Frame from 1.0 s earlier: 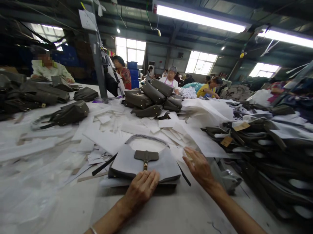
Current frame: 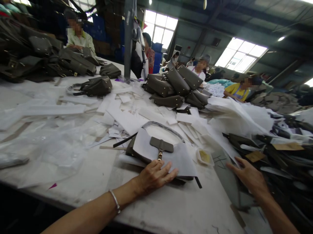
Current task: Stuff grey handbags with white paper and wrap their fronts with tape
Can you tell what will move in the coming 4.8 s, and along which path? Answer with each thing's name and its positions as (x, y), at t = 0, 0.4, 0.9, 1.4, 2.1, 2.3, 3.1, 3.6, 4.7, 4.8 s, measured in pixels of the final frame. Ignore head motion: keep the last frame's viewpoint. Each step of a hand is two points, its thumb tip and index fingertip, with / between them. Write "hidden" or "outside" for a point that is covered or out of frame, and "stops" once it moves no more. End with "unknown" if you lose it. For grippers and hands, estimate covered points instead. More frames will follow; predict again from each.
grey handbag with white paper cover: (161, 153) (161, 153) (161, 153) (158, 149) (159, 148) (159, 151) stops
grey panel marked 4H: (232, 179) (232, 180) (229, 171) stops
small white tray with yellow contents: (204, 157) (204, 157) (204, 157) (204, 157) (204, 157) (204, 157) (204, 157) (198, 160) (200, 168) (201, 168)
left hand: (168, 174)/(177, 171) (168, 173)/(177, 171) (168, 171)/(175, 167) (170, 164)/(175, 157) (172, 168)/(176, 161) (173, 171)/(177, 166) (175, 168)/(178, 164) stops

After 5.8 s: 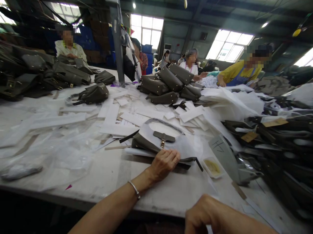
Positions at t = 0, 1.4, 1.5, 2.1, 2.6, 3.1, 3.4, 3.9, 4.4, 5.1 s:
clear plastic wrapping strip: (209, 229) (179, 151) (179, 151) (179, 152) (180, 151) (183, 148) stops
spare translucent plastic strips: hidden (192, 140) (197, 132) (193, 171) (193, 171) (190, 134) (193, 134) (204, 134) (205, 130) hidden
right hand: outside (194, 125)/(195, 126) (206, 117)/(203, 115) (183, 141)/(186, 143) (177, 133)/(179, 135) (189, 123)/(188, 123) (199, 134)/(190, 129) (216, 127)/(208, 122) (181, 132)/(185, 136) (178, 130)/(176, 126)

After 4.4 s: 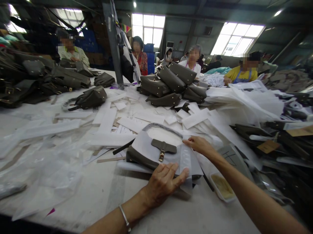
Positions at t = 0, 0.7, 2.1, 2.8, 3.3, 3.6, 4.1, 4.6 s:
grey handbag with white paper cover: (162, 155) (162, 156) (154, 148) (154, 151) (160, 155) stops
clear plastic wrapping strip: (185, 162) (184, 161) (167, 141) (173, 150) (182, 164) (181, 165) (181, 161) (179, 162)
left hand: (178, 176)/(188, 170) (179, 176)/(185, 170) (154, 158)/(159, 148) (160, 159)/(170, 150) (173, 175)/(178, 171) (173, 182)/(179, 175) (174, 183)/(179, 175) (169, 183)/(178, 180)
right hand: (185, 141)/(189, 145) (181, 137)/(178, 133) (176, 137)/(176, 138) (180, 170)/(182, 175) (179, 223)/(187, 233) (195, 188)/(184, 179) (185, 183)/(178, 179) (183, 192)/(177, 188)

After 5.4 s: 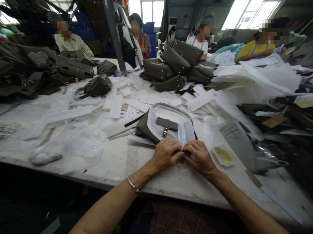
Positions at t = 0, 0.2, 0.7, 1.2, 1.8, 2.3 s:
right hand: (183, 153)/(184, 152) (185, 153)/(184, 152) (191, 161)/(188, 157) (183, 172)/(180, 175) (190, 175)/(183, 179) (190, 177)/(190, 183)

